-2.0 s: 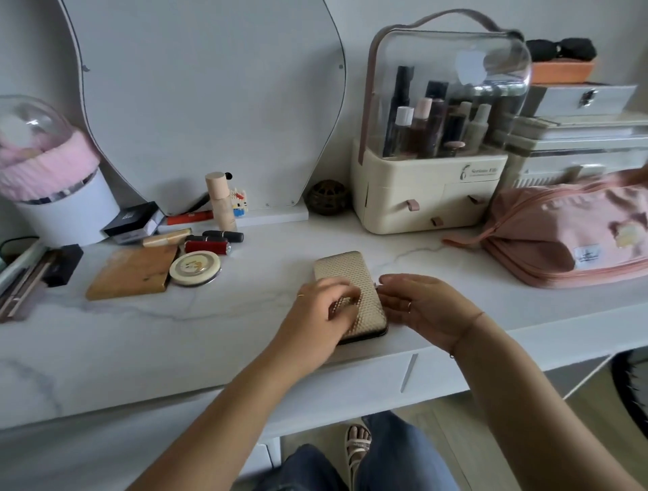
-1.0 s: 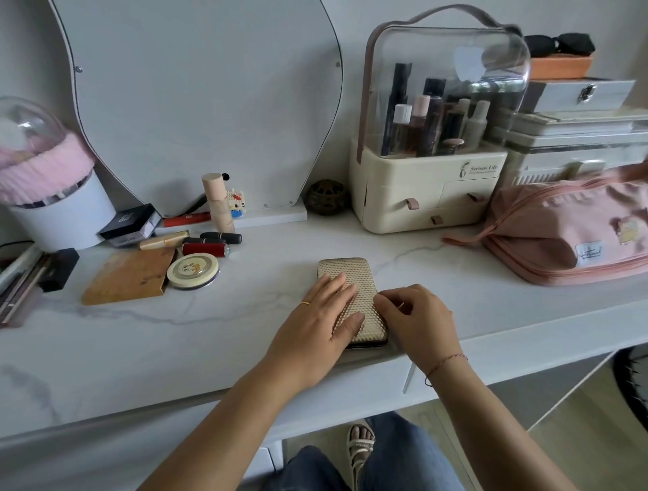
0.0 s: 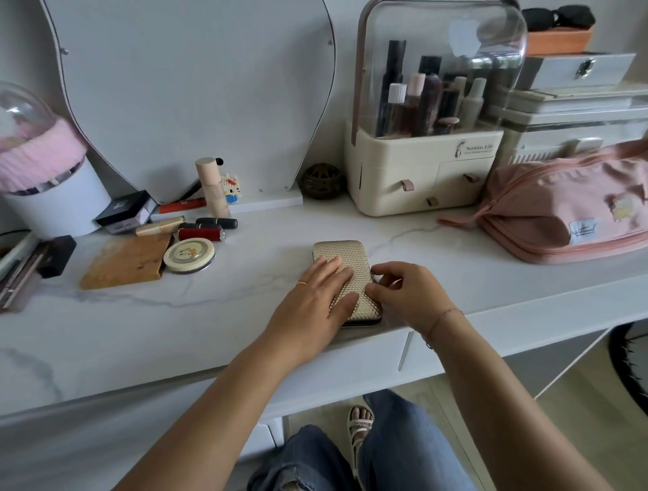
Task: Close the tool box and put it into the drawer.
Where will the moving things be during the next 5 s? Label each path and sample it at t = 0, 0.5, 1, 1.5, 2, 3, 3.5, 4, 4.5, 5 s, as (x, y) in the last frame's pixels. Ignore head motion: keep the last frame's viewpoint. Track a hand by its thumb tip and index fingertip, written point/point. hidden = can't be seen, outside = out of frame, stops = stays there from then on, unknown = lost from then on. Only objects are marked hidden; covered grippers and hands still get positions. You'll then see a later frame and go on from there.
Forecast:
gold textured manicure tool case: (345, 281) (345, 283) (323, 275) (318, 273) (302, 270) (296, 286) stops
slim metal manicure tool: hidden hidden hidden hidden hidden (364, 260) (374, 273) (363, 261) (276, 256) (279, 262)
left hand: (355, 291)/(352, 262) (373, 340)/(352, 258) (306, 299)/(310, 262) (316, 301)/(306, 262) (262, 237)/(270, 260) (222, 270)/(226, 284) (269, 265)/(274, 249) (264, 266)/(277, 254) stops
right hand: (362, 284)/(365, 269) (370, 278)/(364, 280) (396, 281)/(386, 276) (332, 265)/(327, 275) (331, 273)/(330, 273) (383, 263)/(386, 268) (362, 253)/(372, 264) (371, 260)/(382, 269) (275, 240)/(277, 234) (283, 242)/(284, 243)

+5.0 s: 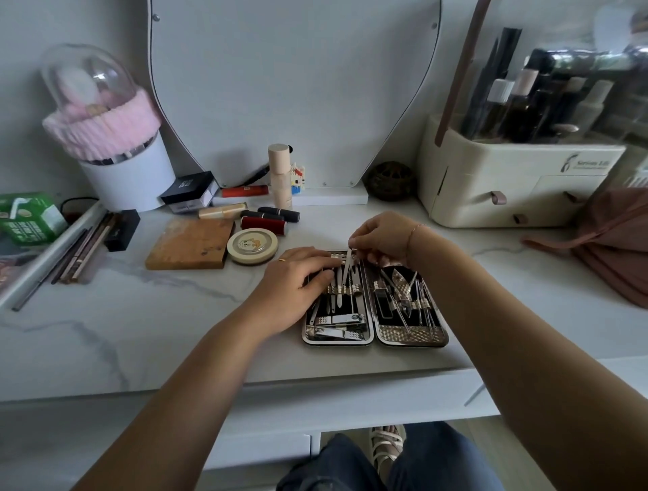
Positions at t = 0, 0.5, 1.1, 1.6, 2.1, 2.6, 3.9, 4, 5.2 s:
gold textured manicure tool case: (372, 300) (372, 300) (372, 300) (372, 300) (369, 295) (407, 293) (406, 303) stops
slim metal manicure tool: (347, 267) (344, 274) (339, 282) (339, 282) hidden hidden hidden hidden hidden
white vanity drawer: (620, 378) (620, 378) (620, 378) (620, 378) (620, 378) (620, 378) (620, 378) (620, 378) outside
left hand: (330, 268)/(341, 257) (329, 267)/(341, 255) (327, 264)/(340, 250) (312, 252)/(318, 239) (292, 250)/(309, 257) (401, 309)/(412, 281) (545, 392)/(531, 349) (552, 390)/(537, 348) outside/(610, 425)
right hand: (351, 244)/(353, 246) (345, 255)/(344, 259) (366, 250)/(342, 243) (406, 249)/(386, 231) (438, 290)/(429, 291) (427, 287)/(407, 301) (595, 404)/(588, 399) (580, 399)/(577, 398) outside

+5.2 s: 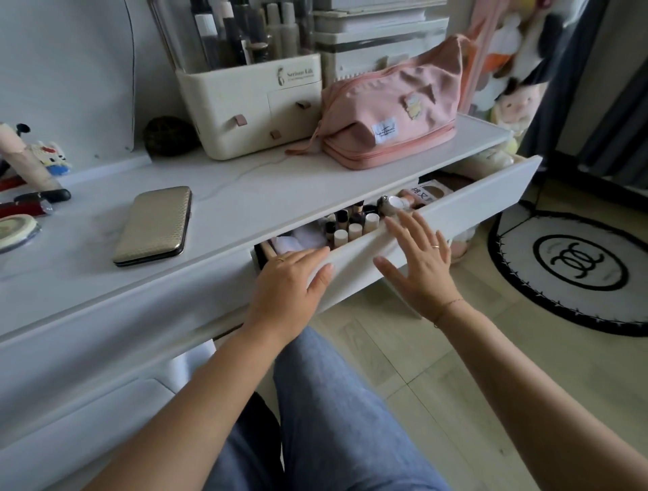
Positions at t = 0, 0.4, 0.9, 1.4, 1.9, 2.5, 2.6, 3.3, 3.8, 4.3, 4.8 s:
gold textured manicure tool case: (155, 225) (155, 225) (155, 225) (155, 225) (204, 202) (429, 193) (427, 197) (412, 201) (407, 205) (401, 196) (401, 203)
white vanity drawer: (430, 231) (457, 255) (493, 282) (468, 284) (468, 284) (468, 284) (468, 284) (468, 284) (468, 284) (468, 284) (487, 290)
left hand: (330, 262)/(325, 252) (360, 275)/(334, 305) (404, 313)/(378, 335) (119, 219)/(104, 211) (198, 199)/(168, 172) (409, 202)/(395, 182) (407, 206)/(387, 188) (395, 203)/(373, 194) (395, 209)/(373, 198) (397, 202)/(374, 195) (436, 303)/(406, 236)
right hand: (377, 255)/(384, 218) (411, 270)/(417, 250) (441, 285)/(456, 272) (169, 210)/(200, 196) (225, 181)/(228, 193) (460, 180)/(462, 189) (454, 185)/(459, 195) (437, 202)/(436, 203) (430, 198)/(433, 199) (421, 194)/(422, 195) (442, 314)/(479, 246)

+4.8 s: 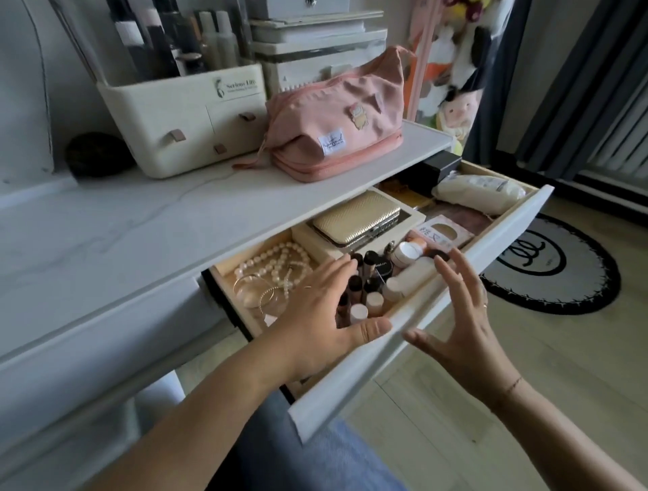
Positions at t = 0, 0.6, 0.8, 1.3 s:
white vanity drawer: (443, 296) (414, 279) (388, 252) (333, 234)
left hand: (391, 323)/(359, 251) (336, 342)/(291, 246) (289, 305)/(249, 228) (233, 260)/(230, 231)
right hand: (400, 330)/(431, 255) (364, 306)/(407, 245) (337, 268)/(373, 220) (305, 238)/(335, 201)

